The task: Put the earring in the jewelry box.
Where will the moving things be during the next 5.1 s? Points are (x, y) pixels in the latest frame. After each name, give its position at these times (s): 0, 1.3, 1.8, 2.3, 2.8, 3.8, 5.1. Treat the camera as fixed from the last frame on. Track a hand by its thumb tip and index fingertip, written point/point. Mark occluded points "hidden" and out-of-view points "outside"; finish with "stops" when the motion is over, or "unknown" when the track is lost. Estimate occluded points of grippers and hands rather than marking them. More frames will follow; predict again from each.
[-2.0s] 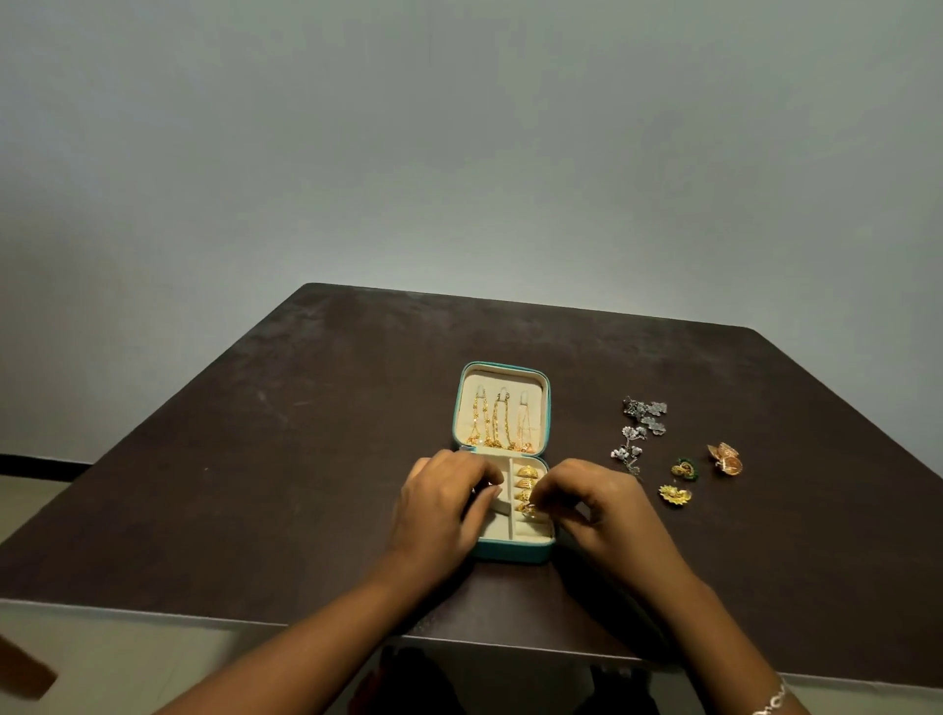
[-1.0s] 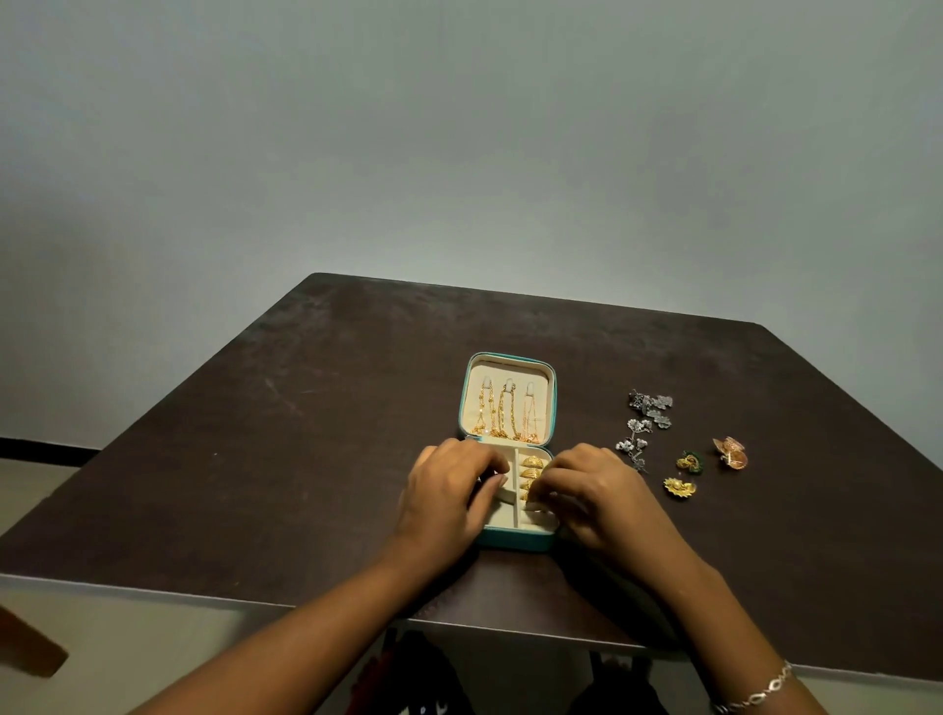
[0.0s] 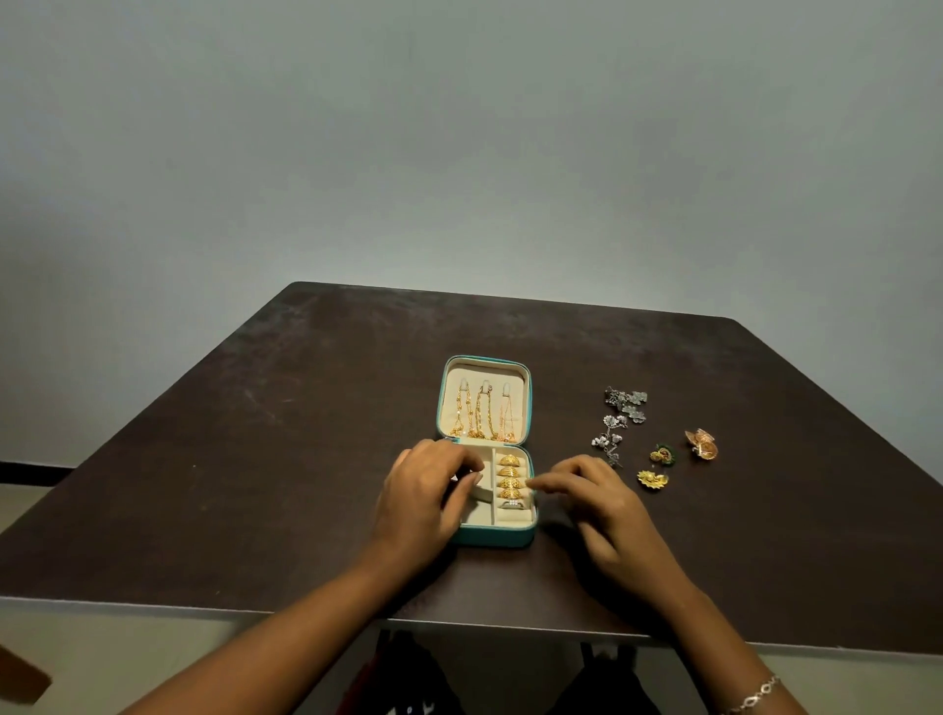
gold and green earring: (653, 479) (689, 452) (670, 469) (631, 445) (643, 458) (664, 452) (443, 438)
gold and green earring: (662, 456) (662, 456) (662, 456) (655, 463) (667, 464) (672, 469) (534, 433)
left hand: (476, 474)/(477, 472) (690, 456)/(709, 429) (676, 474)/(684, 464) (634, 444)/(648, 433) (654, 460)/(671, 445) (674, 450)/(689, 437) (436, 434)/(451, 426)
right hand: (581, 510)/(525, 484) (674, 492)/(668, 481) (685, 465)/(676, 460) (664, 464)/(645, 431) (669, 468)/(668, 458) (670, 463)/(662, 453) (537, 432)/(529, 417)

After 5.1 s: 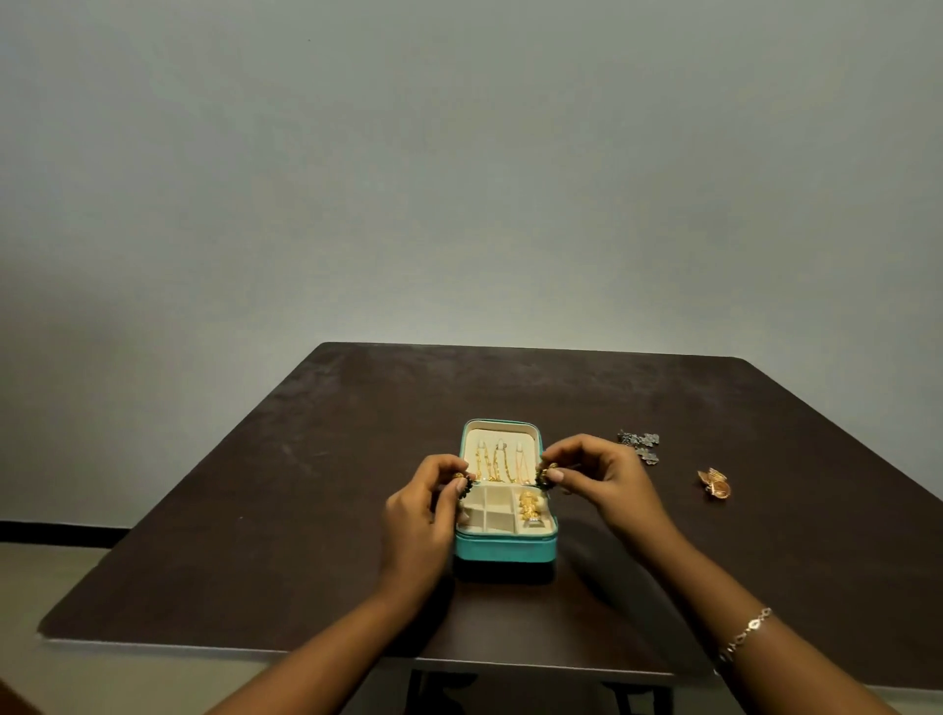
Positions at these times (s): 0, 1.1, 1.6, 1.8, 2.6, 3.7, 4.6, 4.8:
gold and green earring: (464, 484) (441, 496) (442, 494) (446, 496) (476, 493) hidden (470, 512) (470, 512)
gold and green earring: (547, 476) (469, 504) stops
left hand: (458, 480)/(471, 471) (438, 490)/(452, 479) (439, 495)/(443, 460) (440, 499)/(431, 452) (434, 496)/(442, 459) (495, 515)/(491, 489) (705, 492)/(709, 466) (699, 498)/(700, 479)
right hand: (550, 475)/(542, 461) (471, 498)/(460, 487) (455, 466)/(450, 459) (444, 496)/(436, 480) (477, 482)/(468, 486) (631, 543)/(619, 536) (715, 500)/(713, 473) (714, 499)/(713, 483)

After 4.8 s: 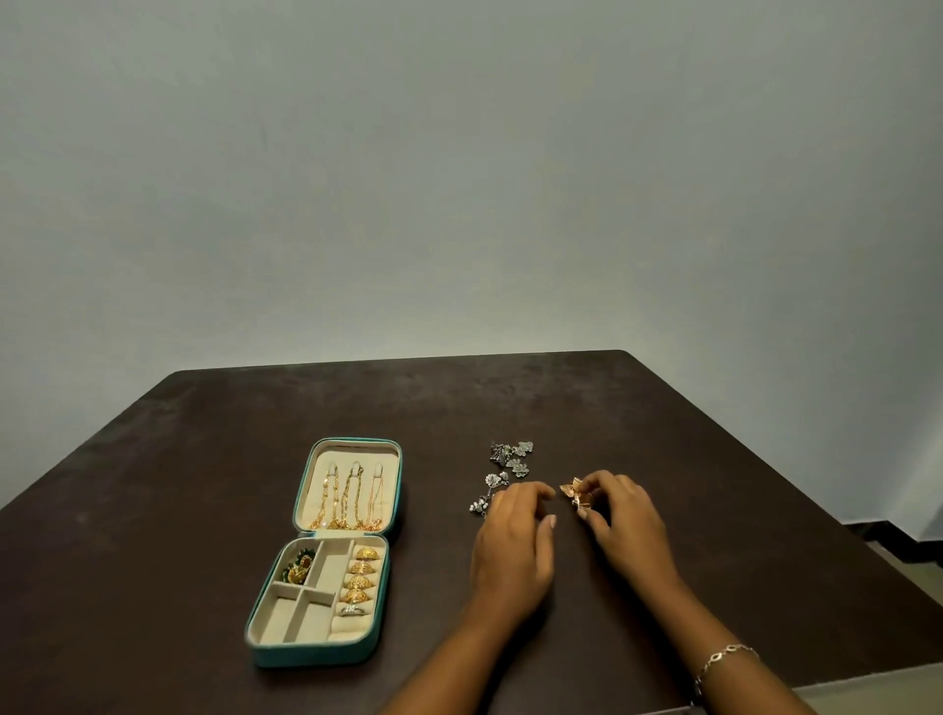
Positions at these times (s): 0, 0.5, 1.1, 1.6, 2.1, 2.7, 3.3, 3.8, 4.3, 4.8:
rose-gold bell earring: (572, 491) (570, 504) (564, 523) (557, 522) (543, 527) (534, 521) (513, 533) (513, 531) (508, 537) (498, 567)
rose-gold bell earring: (582, 500) (581, 505) (581, 502) (572, 511) (552, 527) (556, 526) (560, 524) (562, 527) (566, 531) (561, 544)
left hand: (550, 516)/(555, 493) (548, 528)/(556, 504) (580, 545)/(567, 506) (558, 527)/(548, 520) (543, 518)/(551, 512) (539, 518)/(538, 519) (513, 506)/(521, 493) (510, 505)/(521, 495) (507, 515)/(516, 501) (498, 537)/(509, 536)
right hand: (580, 507)/(578, 490) (571, 511)/(574, 504) (585, 487)/(574, 495) (573, 500)/(565, 505) (542, 540)/(549, 517) (540, 531)/(546, 516) (559, 543)/(547, 505) (559, 531)/(549, 516) (577, 515)/(565, 506) (567, 522)/(560, 516)

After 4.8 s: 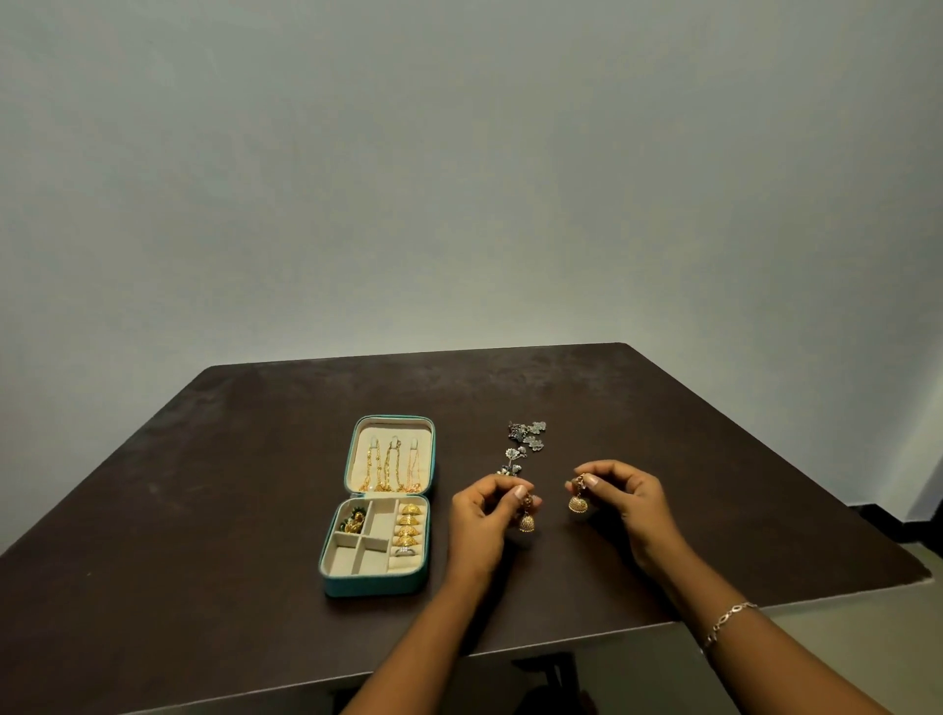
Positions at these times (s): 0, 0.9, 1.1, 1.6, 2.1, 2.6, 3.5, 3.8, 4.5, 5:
rose-gold bell earring: (526, 515) (297, 526) (306, 536) (315, 540) (312, 524) (349, 516) (376, 542) (378, 547) (374, 553) (372, 557)
rose-gold bell earring: (578, 497) (411, 521) (364, 524) (357, 555) (365, 563) stops
left hand: (524, 492)/(534, 489) (288, 505)/(294, 493) (299, 520)/(305, 507) (312, 526)/(316, 514) (316, 525)/(319, 514) (350, 523)/(342, 474) (345, 571)/(364, 544) (351, 556)/(371, 542) (347, 557)/(364, 549) (342, 557)/(361, 549)
right hand: (581, 481)/(575, 475) (424, 497)/(412, 491) (378, 501)/(366, 498) (360, 539)/(350, 539) (358, 513)/(361, 521) (333, 516)/(340, 503) (389, 520)/(367, 529) (389, 529)/(375, 535) (387, 543)/(367, 542) (383, 549)/(370, 547)

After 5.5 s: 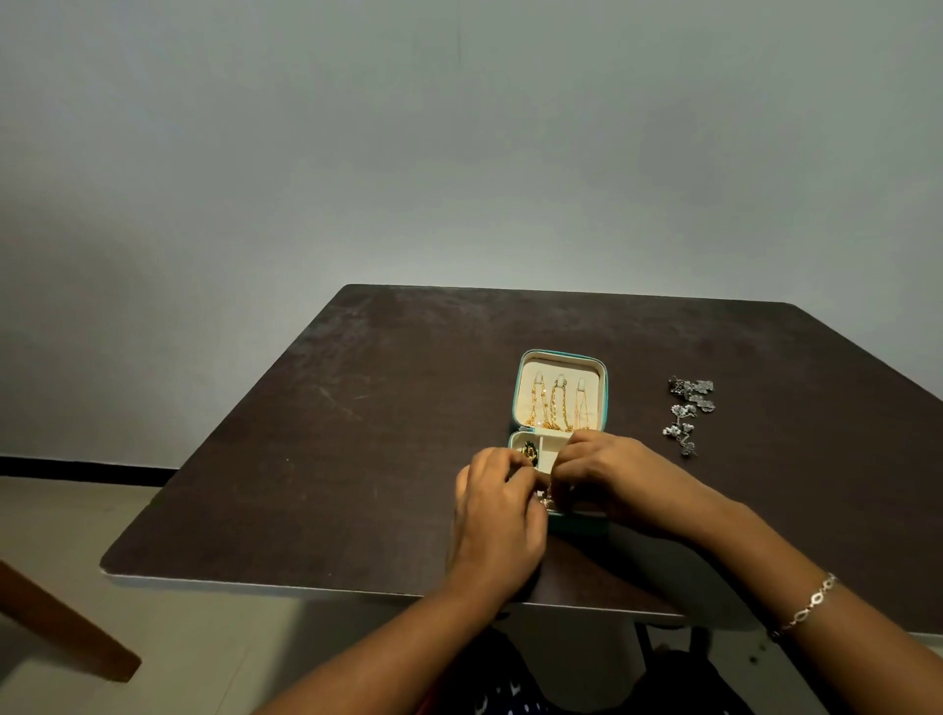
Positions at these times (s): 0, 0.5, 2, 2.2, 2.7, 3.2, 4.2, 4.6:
silver dangling earring: (678, 435) (678, 435) (678, 435) (678, 435) (678, 435) (691, 430) (722, 451) (713, 455)
left hand: (533, 493)/(538, 491) (513, 482)/(529, 466) (538, 489)/(550, 468) (572, 484)/(582, 463) (697, 434)/(717, 414) (658, 429)/(680, 412) (724, 430)/(731, 421) (721, 432)/(712, 438)
right hand: (561, 502)/(547, 500) (574, 495)/(561, 486) (707, 511)/(670, 498) (729, 491)/(714, 485) (690, 449)/(692, 436) (711, 429)/(721, 437) (734, 414)/(720, 417) (723, 425)/(713, 413)

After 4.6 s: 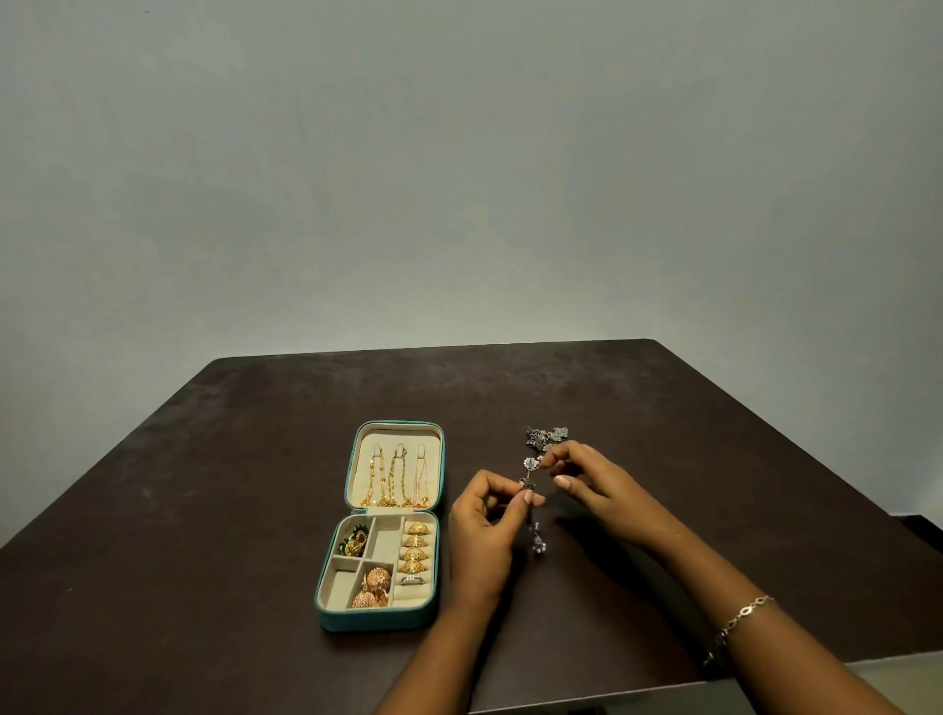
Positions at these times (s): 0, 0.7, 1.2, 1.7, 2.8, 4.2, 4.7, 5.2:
silver dangling earring: (533, 516) (507, 492) (505, 490) (516, 496) (523, 527) (321, 514) (326, 516) (355, 517)
silver dangling earring: (532, 464) (529, 459) (539, 454) (542, 509) (581, 496) (368, 513) (366, 513) (387, 536)
left hand: (537, 492)/(529, 499) (505, 484)/(511, 470) (506, 482)/(511, 471) (534, 493)/(536, 482) (515, 487)/(525, 477) (327, 485)/(332, 471) (335, 489)/(339, 477) (364, 495)/(367, 484)
right hand: (554, 479)/(540, 470) (521, 447)/(529, 447) (542, 445)/(537, 445) (548, 485)/(542, 491) (575, 465)/(563, 456) (385, 487)/(372, 483) (386, 488)/(372, 485) (398, 506)/(389, 494)

